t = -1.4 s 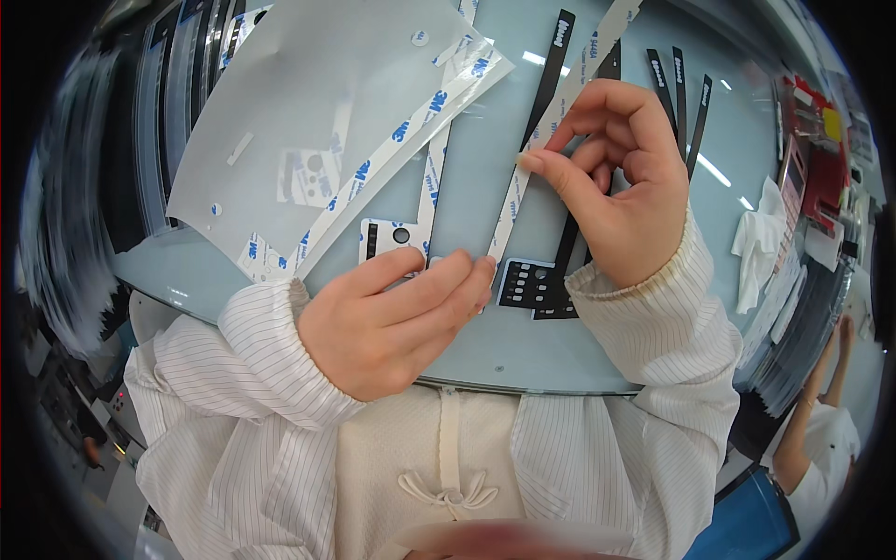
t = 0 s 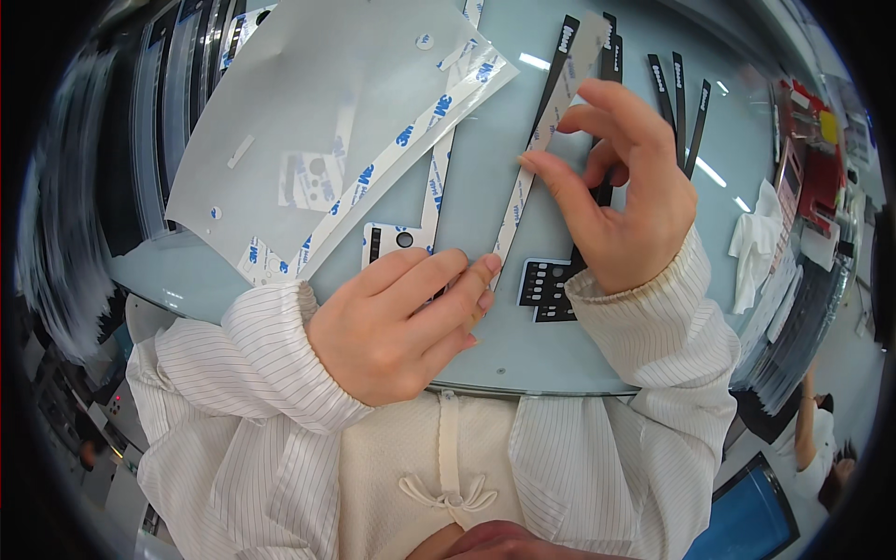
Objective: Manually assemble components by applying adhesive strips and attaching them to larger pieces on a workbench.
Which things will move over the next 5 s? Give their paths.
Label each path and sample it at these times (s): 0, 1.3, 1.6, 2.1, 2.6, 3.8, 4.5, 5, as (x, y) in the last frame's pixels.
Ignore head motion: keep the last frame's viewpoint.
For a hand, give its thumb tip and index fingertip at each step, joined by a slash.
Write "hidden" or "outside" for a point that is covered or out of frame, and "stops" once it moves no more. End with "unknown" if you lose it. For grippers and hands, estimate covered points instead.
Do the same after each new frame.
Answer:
white 3M adhesive strip on black L-shaped panel: (522, 186) (521, 173) (494, 135) stops
translucent backing sheet: (322, 126) (322, 126) (322, 126) (322, 126) (322, 126) (302, 82) (228, 81) (273, 107)
white L-shaped 3M adhesive strip: (358, 186) (358, 186) (358, 186) (358, 186) (358, 186) (327, 150) (340, 86) (370, 117)
left hand: (443, 334)/(469, 293) (446, 331)/(468, 294) (440, 343)/(457, 290) (406, 384)/(410, 308) (400, 353)/(413, 293) (223, 158)/(174, 87) (149, 186)/(157, 142) (182, 211)/(182, 169)
right hand: (539, 159)/(582, 85) (567, 91)/(568, 50) (543, 63)/(566, 8) (516, 72)/outside (540, 204)/(562, 142) (495, 257)/(496, 222) (498, 293)/(514, 251) (440, 247)/(430, 229)

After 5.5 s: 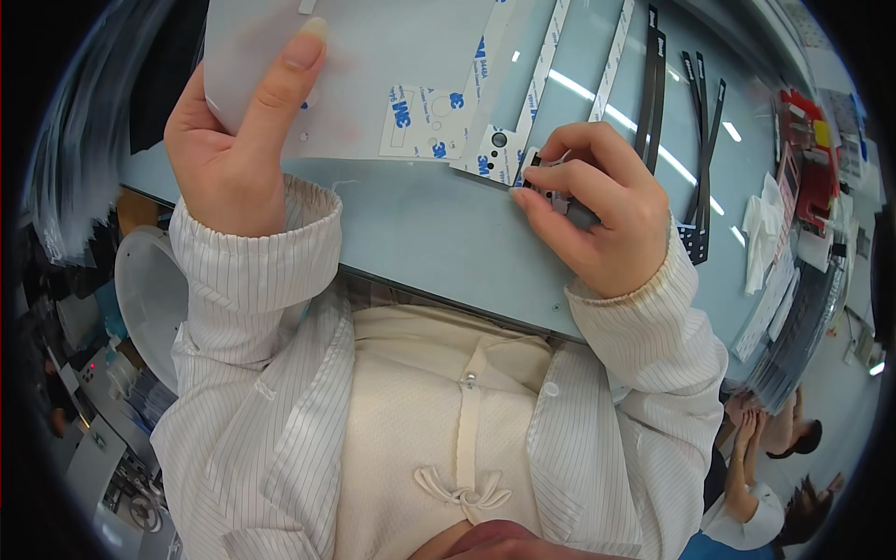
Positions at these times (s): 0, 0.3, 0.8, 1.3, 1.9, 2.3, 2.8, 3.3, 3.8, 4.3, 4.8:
white 3M adhesive strip on black L-shaped panel: (606, 84) (606, 84) (602, 87) (599, 98) (606, 110) (621, 119) stops
translucent backing sheet: (361, 56) (355, 57) (354, 67) (386, 57) stops
white L-shaped 3M adhesive strip: (480, 67) (471, 69) (472, 73) (456, 107) stops
left hand: (293, 62)/(272, 37) (275, 62)/(258, 38) (275, 68)/(260, 44) (301, 33)/outside (444, 235)/(458, 236) (442, 213)/(474, 216) (453, 191)/(500, 194) (471, 179)/(487, 195) (479, 194)/(502, 200) (472, 195)/(498, 198) (446, 201)/(496, 201)
right hand: (532, 196)/(541, 181) (536, 199)/(540, 187) (546, 194)/(542, 180) (551, 185)/(551, 175) (553, 195)/(552, 185) (559, 203)/(564, 192) (556, 203)/(563, 193) stops

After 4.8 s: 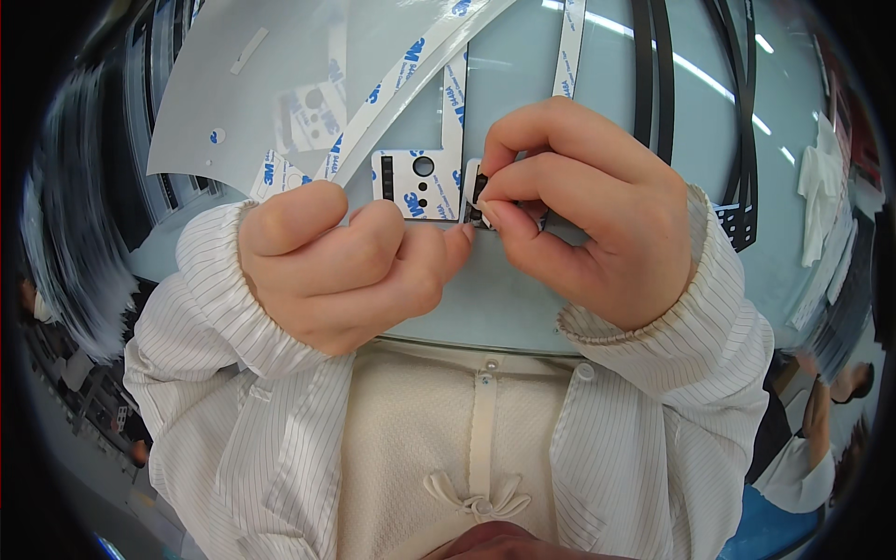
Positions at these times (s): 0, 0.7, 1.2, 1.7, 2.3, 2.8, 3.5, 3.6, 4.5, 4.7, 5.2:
white 3M adhesive strip on black L-shaped panel: (566, 76) (602, 85) (495, 103) stops
translucent backing sheet: (297, 73) (297, 73) (297, 73) (231, 35) (390, 6) (431, 218) (411, 279) (401, 279) (361, 278) stops
white L-shaped 3M adhesive strip: (360, 120) (360, 120) (360, 120) (285, 40) (581, 47) (525, 267) (489, 342) (477, 344) (432, 341) (433, 337) (443, 341)
black L-shaped keypad panel: (665, 132) (665, 132) (665, 132) (665, 132) (665, 132) (665, 132) (665, 132) (665, 132) (637, 118) (654, 140) (688, 166)
left hand: (390, 227)/(432, 226) (403, 243)/(438, 245) (205, 105)/(159, 56) (167, 131)/(156, 99) (220, 228)/(218, 117) unknown
right hand: (512, 202)/(512, 195) (526, 206)/(523, 199) (464, 209)/(467, 186) (472, 185)/(476, 145) (560, 135)/outside (475, 276)/(475, 244) (553, 290)/(547, 226) (560, 261)/(565, 184) (570, 239)/(604, 133) (591, 246)/(615, 175) (588, 241)/(614, 187)

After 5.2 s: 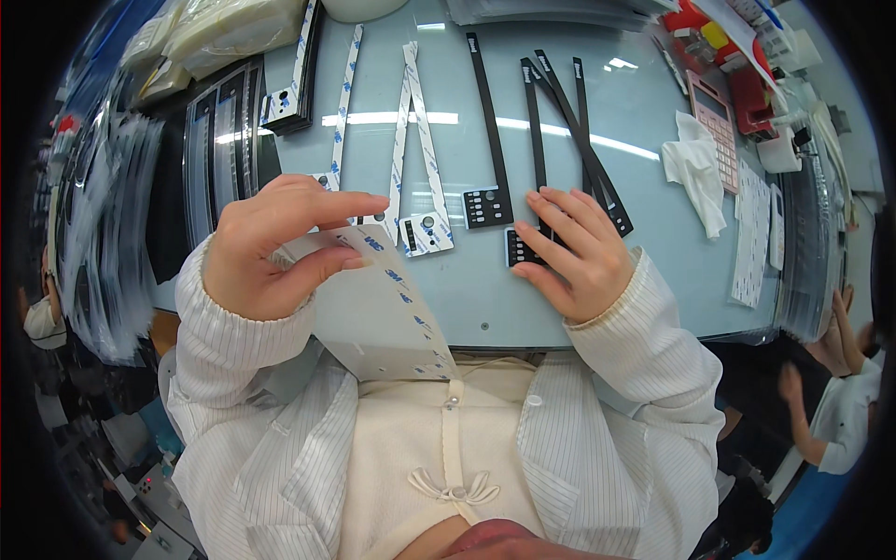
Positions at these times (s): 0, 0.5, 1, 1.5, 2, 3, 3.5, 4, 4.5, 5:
translucent backing sheet: (367, 304) (384, 296) (398, 290) (410, 293) (400, 295) (382, 220) (389, 218) (416, 145) (430, 149) (430, 148)
white L-shaped 3M adhesive strip: (420, 322) (436, 314) (452, 307) (472, 305) (454, 306) (445, 191) (465, 171) (490, 183) (516, 219) (512, 173)
black L-shaped keypad panel: (542, 182) (534, 159) stops
left hand: (346, 256)/(374, 207) (355, 238)/(389, 187) (391, 230)/(442, 144) (424, 245)/(487, 158) (415, 249)/(436, 213) (383, 111)/(383, 81) (412, 109)/(411, 78) (466, 285)/(460, 124) (461, 281)/(477, 194) (455, 286)/(471, 192)
right hand: (519, 271)/(525, 227) (481, 290)/(481, 231) (504, 244)/(502, 202) (470, 212)/(457, 231) (464, 184)/(443, 210) (516, 70)/(519, 61) (469, 169)/(470, 150) (482, 162)/(488, 152) (507, 225)/(514, 204) (509, 227)/(514, 155)

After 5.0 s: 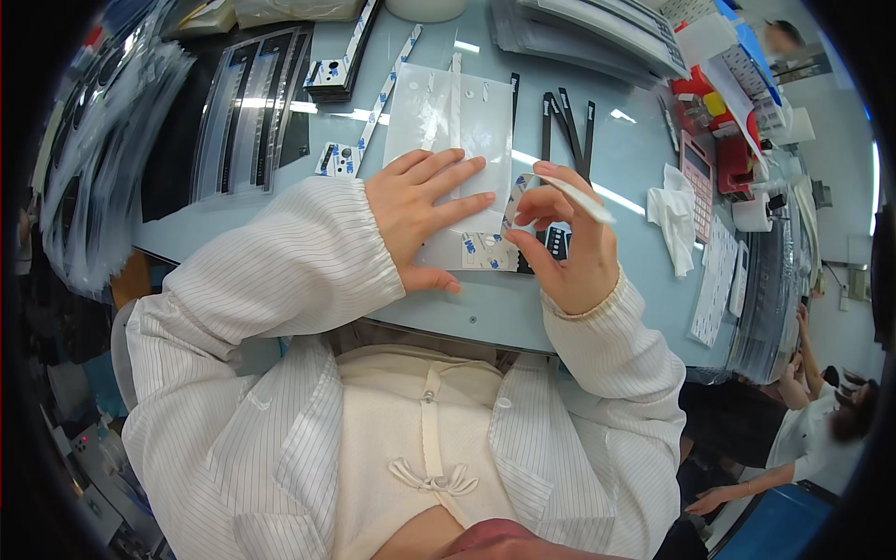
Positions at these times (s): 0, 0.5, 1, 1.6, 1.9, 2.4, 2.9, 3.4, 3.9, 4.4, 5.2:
white 3M adhesive strip on black L-shaped panel: (471, 158) (471, 158) (471, 158) (471, 158) (471, 158) (471, 158) (430, 162) (420, 177) (420, 194) stops
translucent backing sheet: (449, 151) (451, 146) (449, 146) (471, 126) (651, 184) (653, 213) stops
white L-shaped 3M adhesive strip: (518, 189) (532, 202) (620, 187) (750, 229) (803, 310) (731, 212) (530, 159) (515, 166) (524, 167) (515, 168) (517, 170)
L-shaped panel with white 3M backing: (459, 110) (459, 110) (459, 110) (459, 110) (459, 110) (459, 110) (447, 139) (437, 154) (443, 143) (417, 177) (417, 177)
left hand: (449, 281)/(480, 198) (443, 279)/(487, 193) (445, 265)/(485, 192) (432, 154)/(466, 136) (622, 230)/(653, 230) (487, 297)/(540, 262) (405, 265)/(430, 237) (406, 269)/(428, 253) (413, 188)/(426, 160) (421, 262)/(426, 245) (410, 286)/(423, 269)
right hand: (512, 233)/(538, 168) (524, 240)/(561, 186) (575, 243)/(668, 182) (693, 255)/(765, 239) (771, 320)/(813, 326) (693, 244)/(761, 218) (523, 213)/(554, 144) (514, 222)/(542, 144) stops

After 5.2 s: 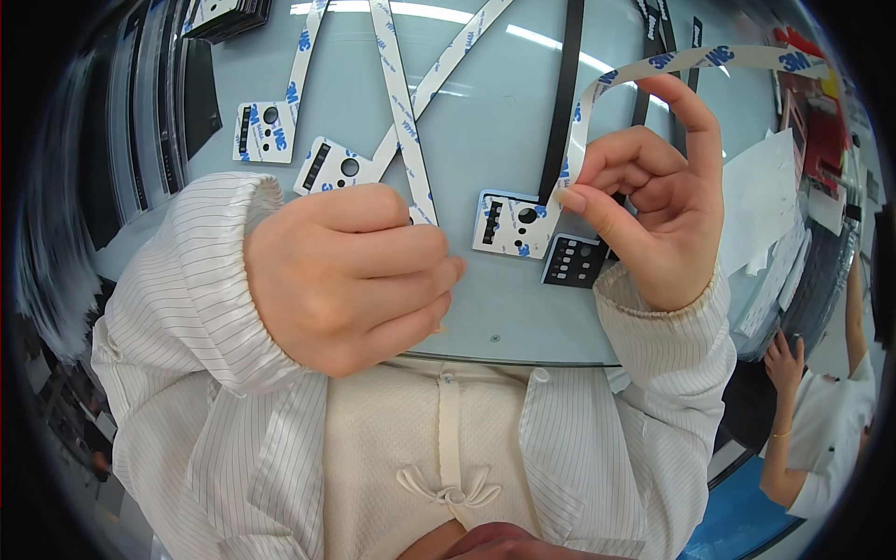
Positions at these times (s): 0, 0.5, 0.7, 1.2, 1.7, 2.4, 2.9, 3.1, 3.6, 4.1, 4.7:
white L-shaped 3M adhesive strip: (582, 109) (582, 112) (581, 113) (582, 114) (585, 114) (586, 116) (583, 125) (591, 123) (579, 115) (570, 122) (567, 126)
left hand: (407, 295)/(423, 275) (431, 301)/(422, 282) (429, 304)/(418, 280) unknown
right hand: (573, 195)/(636, 74) (574, 194)/(636, 75) (569, 193)/(635, 73) (573, 194)/(634, 75) (578, 192)/(641, 79) (574, 195)/(645, 79) (568, 198)/(647, 100) (586, 191)/(655, 106) (576, 158)/(615, 62) (564, 159)/(604, 61) (574, 140)/(611, 71)

